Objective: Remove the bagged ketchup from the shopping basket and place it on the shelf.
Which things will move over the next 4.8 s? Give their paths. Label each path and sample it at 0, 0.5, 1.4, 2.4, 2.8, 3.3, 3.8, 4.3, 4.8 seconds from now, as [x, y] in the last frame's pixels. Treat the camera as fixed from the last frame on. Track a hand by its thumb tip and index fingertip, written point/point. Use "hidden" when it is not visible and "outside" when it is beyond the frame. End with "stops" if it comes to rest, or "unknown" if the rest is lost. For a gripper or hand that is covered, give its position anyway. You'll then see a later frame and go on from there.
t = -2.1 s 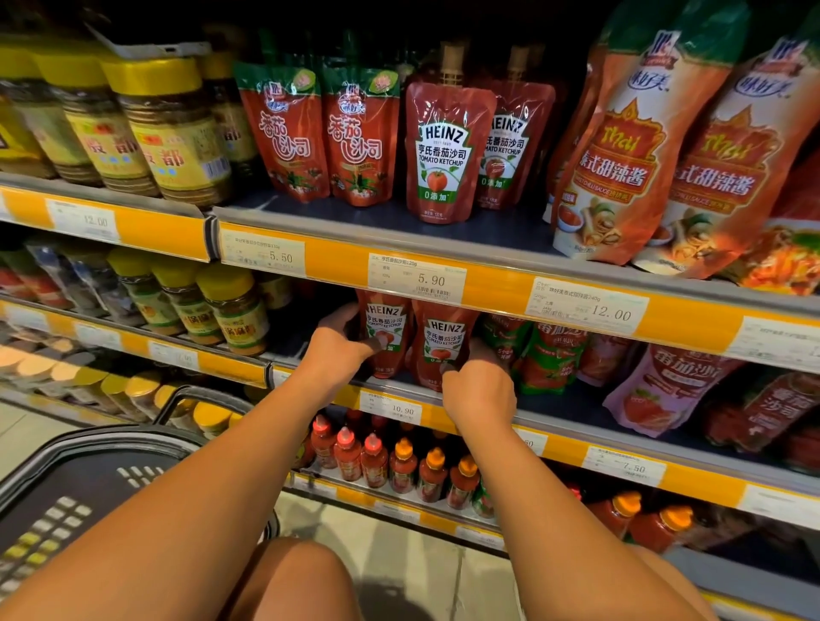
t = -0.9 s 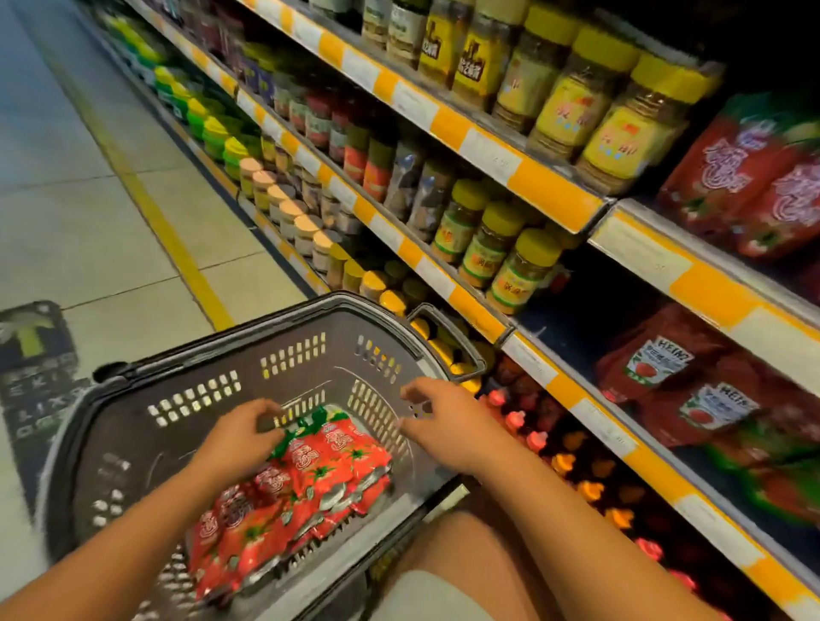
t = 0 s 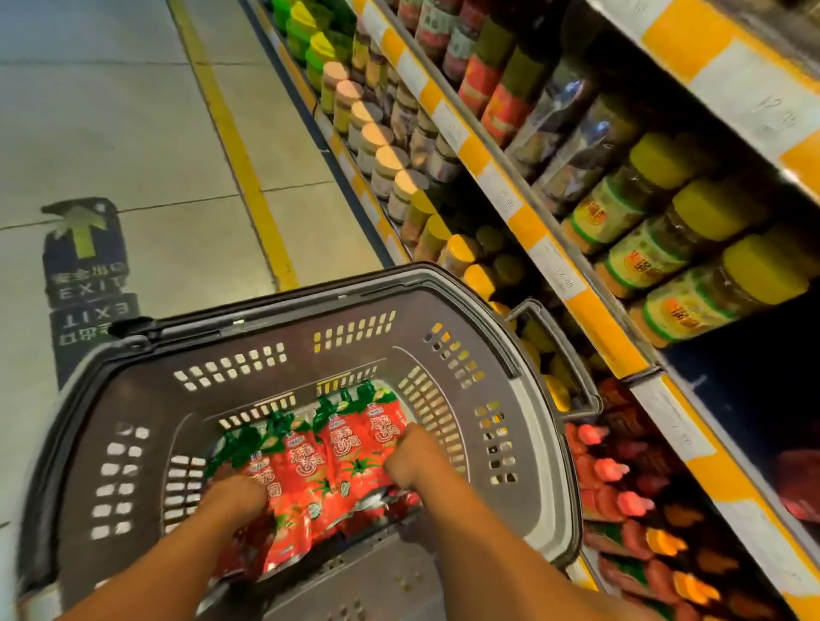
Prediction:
red ketchup pouch with green cap: [233, 512] [241, 511] [243, 501] [223, 508] [203, 514] [356, 515] [790, 443] outside outside
red ketchup pouch with green cap: [387, 435] [392, 434] [387, 441] [402, 463] [425, 474] [638, 542] outside outside outside
left hand: [255, 476]/[255, 475] [249, 482]/[241, 494] [249, 485]/[237, 500] [239, 447]/[209, 483] [216, 474]/[185, 493] [344, 428]/[343, 425] [716, 390]/[708, 393] [799, 357]/[819, 356] [805, 371]/[819, 336]
right hand: [397, 464]/[405, 445] [403, 470]/[411, 450] [392, 462]/[391, 464] [397, 459]/[418, 455] [433, 483]/[444, 475] [656, 552]/[678, 547] outside outside outside

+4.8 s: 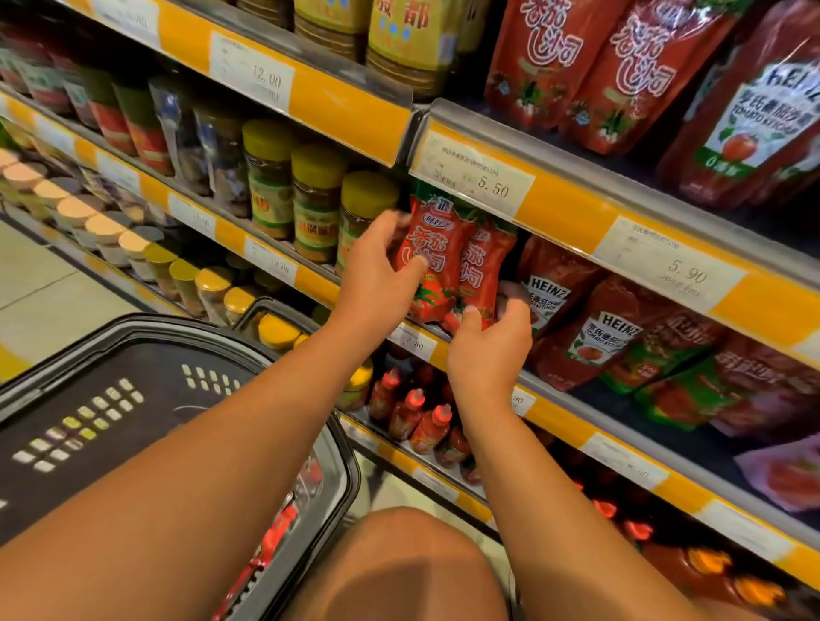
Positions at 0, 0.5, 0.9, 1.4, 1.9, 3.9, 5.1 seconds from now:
red ketchup pouch with green cap: [433, 253] [426, 251] [445, 246] [436, 243] [440, 224] stops
red ketchup pouch with green cap: [479, 271] [488, 273] [490, 258] [487, 254] [485, 242] [495, 237] [495, 237]
left hand: [424, 256]/[418, 227] [417, 281]/[404, 250] [416, 272]/[411, 222] [415, 306]/[422, 290] [422, 306]/[421, 305] [381, 320]/[388, 282] outside
right hand: [478, 302]/[492, 290] [493, 308]/[504, 303] [465, 310]/[476, 305] [440, 337]/[443, 309] [442, 314]/[442, 319] [405, 317]/[408, 282] [168, 588]/[183, 557]

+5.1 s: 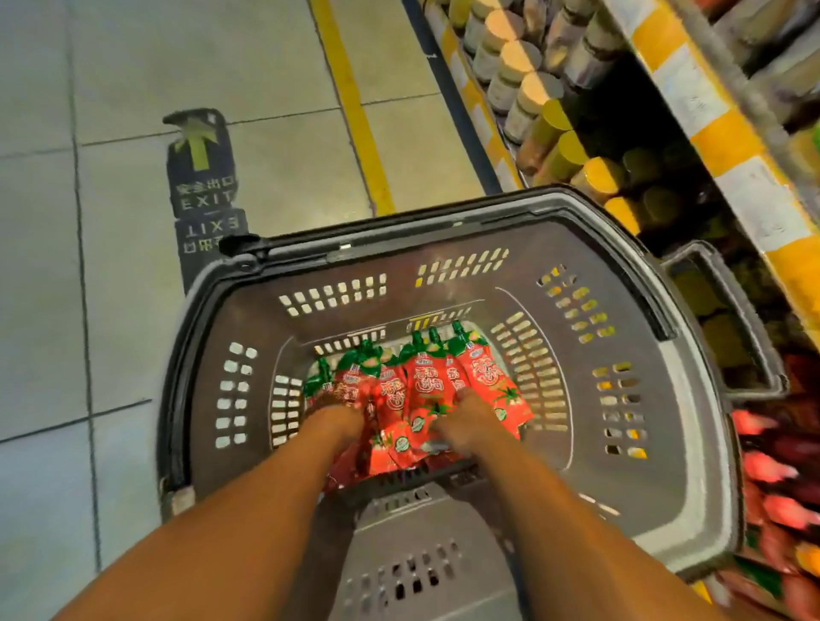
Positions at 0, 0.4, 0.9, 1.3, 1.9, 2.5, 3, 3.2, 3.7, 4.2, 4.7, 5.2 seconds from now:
red ketchup pouch with green cap: [352, 403] [356, 400] [367, 405] [429, 398] outside outside outside outside outside outside outside outside
red ketchup pouch with green cap: [432, 394] [426, 398] [466, 405] [648, 426] outside outside outside outside outside outside outside outside
left hand: [354, 417]/[344, 421] [371, 421]/[356, 430] [388, 389]/[363, 392] [439, 388]/[440, 383] outside outside outside outside outside outside outside outside
right hand: [434, 431]/[447, 413] [428, 427]/[453, 405] [477, 417]/[473, 410] [692, 453]/[670, 423] outside outside outside outside outside outside outside outside

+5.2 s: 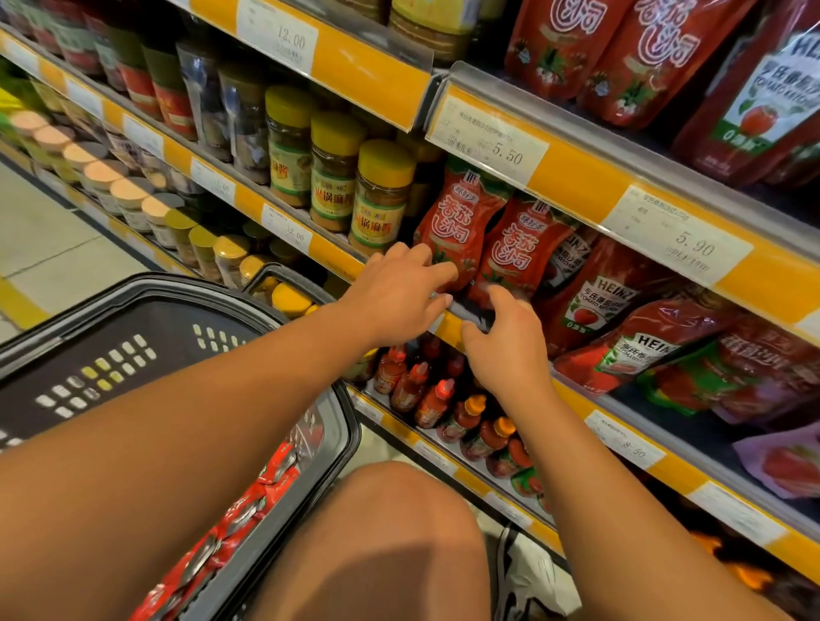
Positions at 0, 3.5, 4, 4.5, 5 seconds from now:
red ketchup pouch with green cap: [455, 224] [497, 185] [487, 200] stops
red ketchup pouch with green cap: [519, 250] [525, 200] [516, 220] stops
red ketchup pouch with green cap: hidden hidden hidden [99, 559] [138, 543]
red ketchup pouch with green cap: hidden hidden hidden [160, 499] [201, 460]
left hand: [451, 294]/[448, 274] [457, 256]/[472, 226] [186, 377]/[194, 333] [4, 538]/[3, 529] [131, 539]/[132, 562]
right hand: [467, 317]/[487, 279] [471, 263]/[470, 253] [311, 349]/[320, 296] [128, 467]/[151, 407] [218, 466]/[223, 461]

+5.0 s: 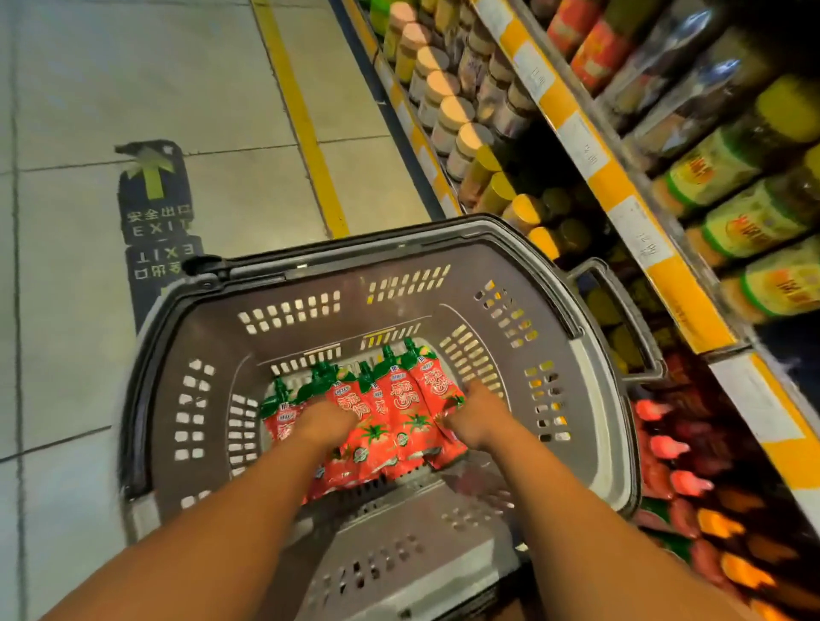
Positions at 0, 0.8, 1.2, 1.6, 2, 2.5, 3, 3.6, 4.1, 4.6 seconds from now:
red ketchup pouch with green cap: [361, 429] [375, 415] [377, 416] [376, 417] [372, 428] [410, 389] [764, 419] outside outside outside
red ketchup pouch with green cap: [438, 399] [446, 385] [443, 387] [456, 397] [468, 383] [561, 370] outside outside outside outside
left hand: [354, 420]/[347, 437] [380, 417]/[357, 422] [381, 416]/[344, 411] [376, 418]/[354, 420] [365, 423]/[357, 415] [402, 371]/[405, 369] [718, 418]/[714, 388] outside outside outside
right hand: [448, 413]/[455, 412] [446, 414]/[465, 395] [446, 414]/[468, 394] [446, 418]/[454, 416] [454, 382]/[465, 387] [564, 326]/[547, 363] outside outside outside outside

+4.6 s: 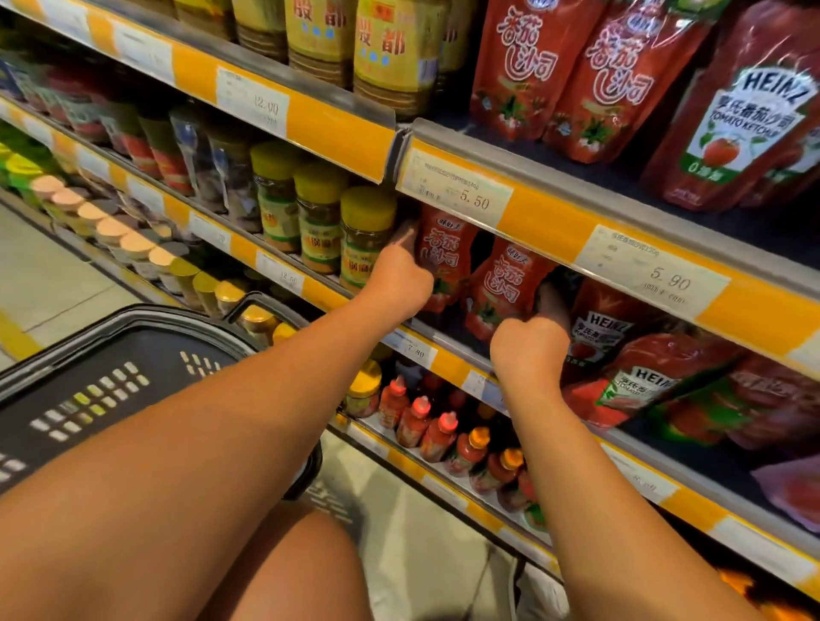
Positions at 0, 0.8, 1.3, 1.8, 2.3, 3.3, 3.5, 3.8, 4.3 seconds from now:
red ketchup pouch with green cap: [443, 259] [437, 255] [443, 250] [460, 245] [466, 239] [404, 266] [404, 266] hidden hidden
red ketchup pouch with green cap: [505, 287] [500, 288] [505, 276] [509, 258] [512, 257] [414, 300] hidden hidden hidden
left hand: [421, 270]/[419, 229] [433, 326]/[430, 293] [445, 318]/[435, 302] [458, 307]/[471, 267] [462, 301]/[473, 262] outside [16, 588]/[4, 593] [89, 597]/[86, 612] [124, 580]/[110, 610]
right hand: [519, 327]/[536, 280] [467, 359]/[485, 318] [458, 343]/[486, 330] [479, 328]/[498, 284] [483, 335]/[486, 304] [117, 475]/[131, 401] [134, 519]/[155, 461] [192, 501]/[206, 466] [198, 527]/[200, 525]

